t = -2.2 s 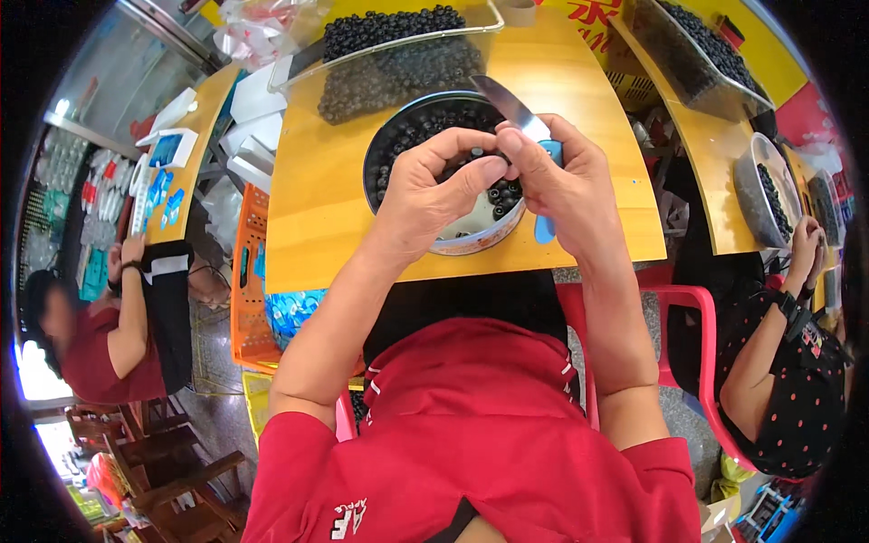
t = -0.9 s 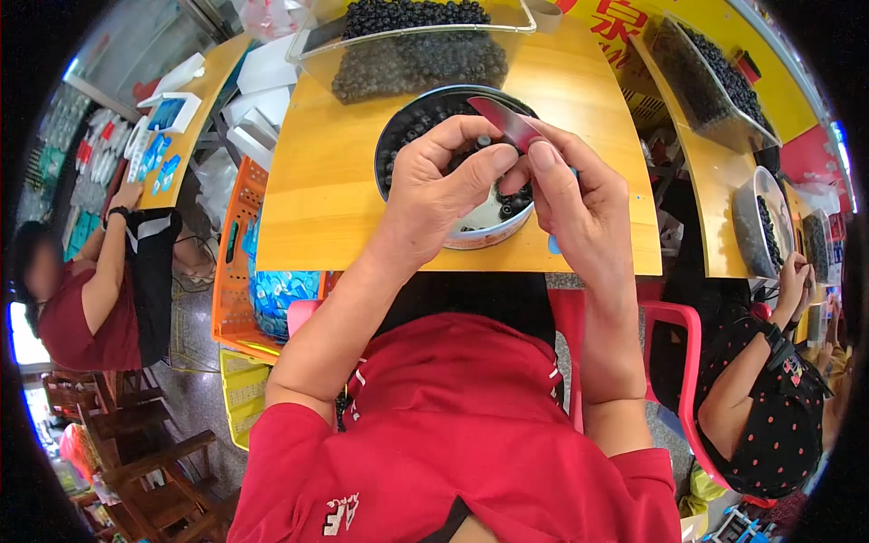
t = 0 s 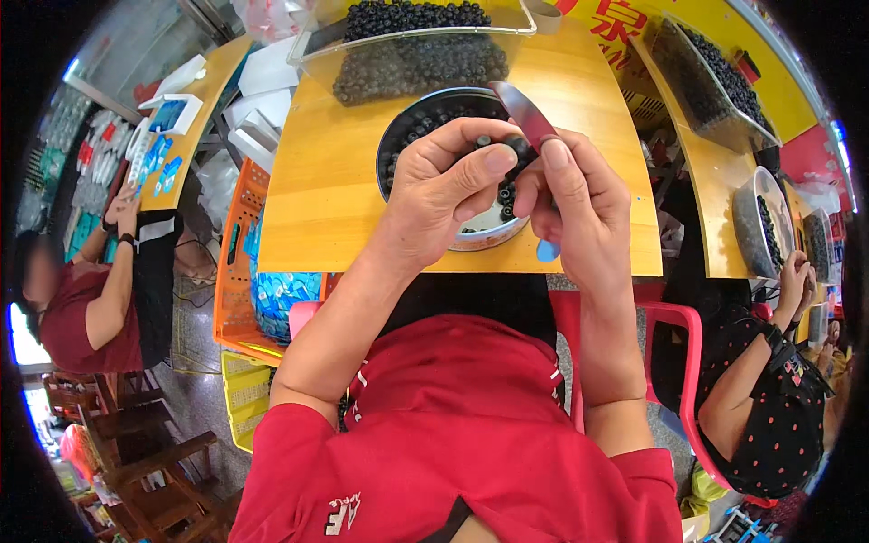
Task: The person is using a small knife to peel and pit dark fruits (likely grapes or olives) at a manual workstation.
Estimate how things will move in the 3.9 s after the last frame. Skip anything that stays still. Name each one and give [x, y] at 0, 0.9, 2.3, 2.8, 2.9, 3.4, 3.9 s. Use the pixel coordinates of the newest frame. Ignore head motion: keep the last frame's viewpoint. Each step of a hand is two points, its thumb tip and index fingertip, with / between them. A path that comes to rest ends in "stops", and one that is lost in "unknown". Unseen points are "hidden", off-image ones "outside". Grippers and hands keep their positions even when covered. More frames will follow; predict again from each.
small knife with blue handle: [546, 147] [553, 162] [565, 131] [589, 134] [589, 133] [576, 138] [577, 135]
handful of small black round pieces: [515, 149] [508, 185] hidden hidden hidden hidden hidden
left hand: [498, 153]/[512, 133] [490, 189]/[507, 176] [401, 212]/[418, 194] [511, 211]/[518, 190] [501, 203]/[506, 192] [501, 205]/[510, 197] [509, 191]/[516, 180]
right hand: [559, 144]/[524, 131] [528, 165]/[512, 143] [574, 130]/[554, 147] [598, 125]/[572, 152] [597, 126]/[572, 152] [580, 123]/[562, 149] [570, 126]/[556, 141]

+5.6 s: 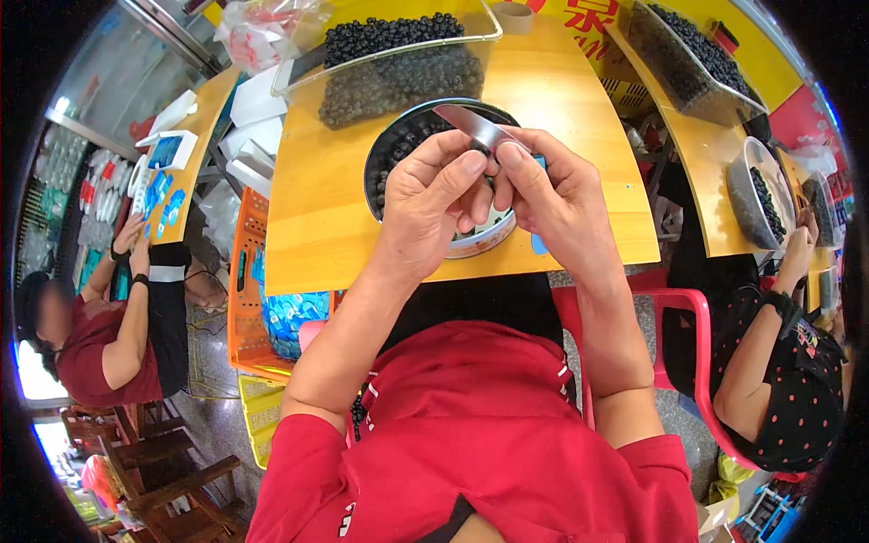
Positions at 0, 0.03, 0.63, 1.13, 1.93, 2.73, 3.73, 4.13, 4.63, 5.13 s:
small knife with blue handle: [509, 149] [509, 150] [510, 149] [508, 151] [538, 136] [535, 148] [532, 149] [528, 151] [527, 154] [507, 151]
handful of small black round pieces: [481, 151] [481, 151] [479, 150] [478, 152] hidden [459, 166] [478, 161] [482, 159] [482, 161] [475, 151]
left hand: [469, 154]/[483, 138] [468, 154]/[482, 137] [465, 160]/[482, 140] [465, 158]/[483, 137] [479, 169]/[468, 166] [501, 184]/[500, 163] [479, 175]/[487, 145] [485, 174]/[492, 143] [482, 172]/[487, 152] [458, 153]/[472, 137]
right hand: [509, 149]/[488, 133] [510, 149]/[488, 134] [512, 147]/[490, 143] [515, 148]/[487, 141] [545, 123]/[512, 122] [504, 150]/[495, 136] [503, 155]/[493, 124] [502, 154]/[488, 130] [511, 154]/[491, 137] [517, 146]/[485, 131]

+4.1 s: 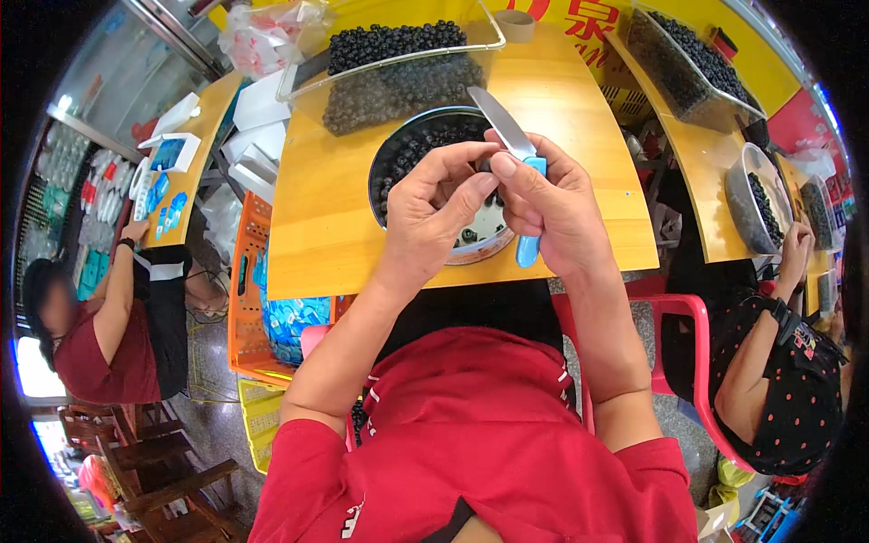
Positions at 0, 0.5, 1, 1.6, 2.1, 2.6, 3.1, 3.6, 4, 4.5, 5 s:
small knife with blue handle: [530, 159] [529, 162] [509, 160] [506, 157] [531, 148] [534, 149] [532, 158] [525, 163] [526, 160] [508, 160] [543, 144]
handful of small black round pieces: [485, 167] [484, 169] [478, 159] [476, 157] [476, 162] [476, 165] [482, 169] [480, 159] [481, 164] [476, 166] [437, 174]
left hand: [488, 182]/[494, 152] [485, 180]/[490, 160] [461, 161]/[475, 146] [454, 160]/[478, 152] [466, 226]/[458, 206] [485, 184]/[483, 163] [497, 197]/[494, 160] [479, 173]/[485, 149] [476, 174]/[485, 153] [463, 161]/[474, 145] [455, 136]/[478, 143]
right hand: [504, 162]/[491, 139] [513, 162]/[494, 146] [519, 154]/[487, 140] [512, 152]/[484, 153] [539, 136]/[505, 131] [518, 141]/[505, 135] [505, 156]/[491, 139] [506, 157]/[488, 144] [503, 159]/[488, 142] [511, 156]/[483, 144] [545, 136]/[515, 128]

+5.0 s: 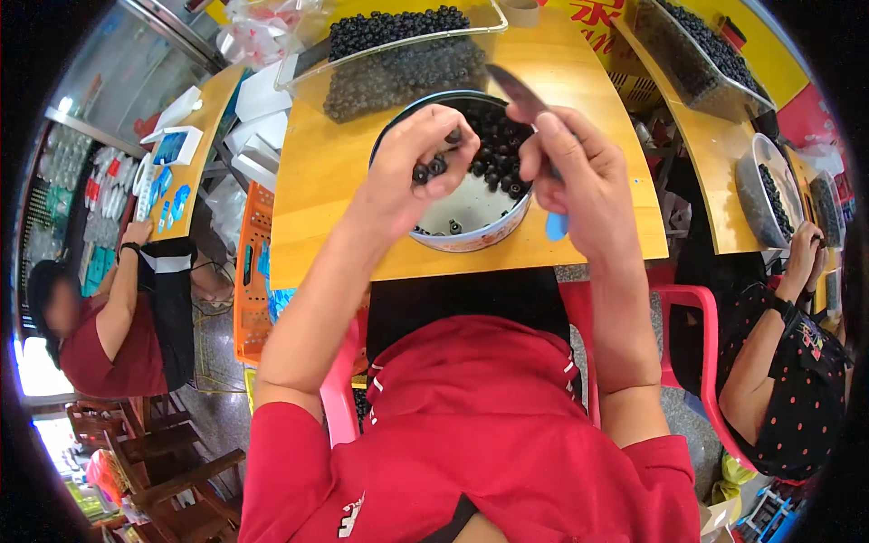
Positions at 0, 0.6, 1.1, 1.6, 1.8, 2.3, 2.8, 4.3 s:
small knife with blue handle: [546, 128] [561, 120] [535, 140] [534, 141] [536, 141] [531, 145] [507, 146] [534, 140]
handful of small black round pieces: [436, 160] [465, 158] [490, 157] [487, 143] [485, 146] [484, 153] [474, 152] [454, 160]
left hand: [454, 120]/[478, 128] [483, 181]/[483, 167] [491, 168]/[490, 155] [490, 154]/[492, 140] [482, 160]/[487, 145] [486, 167]/[486, 147] [466, 158]/[474, 139] [493, 175]/[484, 151]
right hand: [547, 119]/[516, 111] [561, 110]/[528, 102] [509, 135]/[496, 127] [513, 138]/[495, 124] [515, 139]/[493, 125] [504, 144]/[489, 132] [513, 144]/[487, 130] [502, 138]/[498, 128]

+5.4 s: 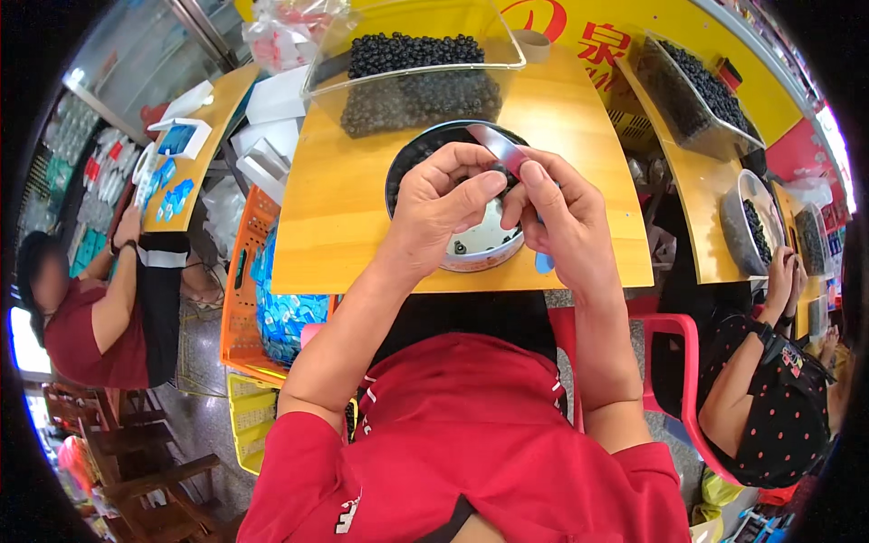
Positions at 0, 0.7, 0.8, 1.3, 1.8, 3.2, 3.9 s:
small knife with blue handle: [523, 167] [526, 165] [525, 162] [562, 152] [546, 158] [530, 166] [532, 161]
handful of small black round pieces: [500, 174] [497, 172] [493, 165] [239, 313] hidden hidden hidden
left hand: [494, 177]/[497, 160] [489, 177]/[493, 161] [476, 165]/[491, 156] [233, 286]/[249, 284] [271, 397]/[271, 394] [493, 279]/[497, 247] [521, 246]/[496, 242]
right hand: [535, 166]/[506, 150] [530, 162]/[507, 167] [531, 160]/[505, 164] [563, 143]/[537, 132] [549, 150]/[524, 144] [535, 160]/[504, 161] [538, 158]/[509, 160]

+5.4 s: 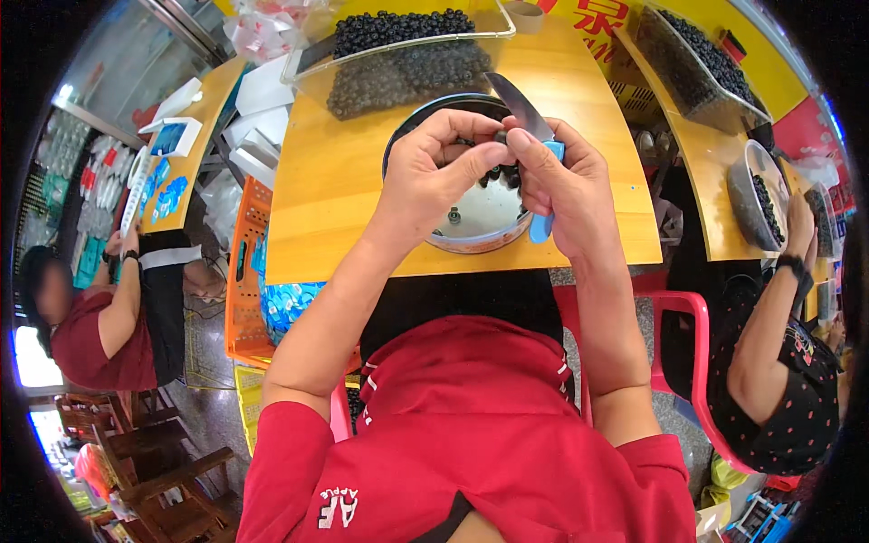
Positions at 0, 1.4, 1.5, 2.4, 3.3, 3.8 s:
small knife with blue handle: [546, 140] [538, 135] [537, 134] [542, 146] [491, 161] [496, 152]
handful of small black round pieces: [500, 140] [494, 137] [492, 135] [461, 158] [462, 165] [465, 152]
left hand: [499, 152]/[495, 125] [482, 140]/[501, 128] [481, 138]/[499, 126] [437, 106]/[469, 109] [427, 111]/[457, 107] [442, 121]/[461, 113]
right hand: [523, 135]/[509, 122] [528, 131]/[504, 122] [528, 132]/[503, 122] [513, 142]/[504, 121] [472, 177]/[472, 137] [479, 169]/[478, 132]

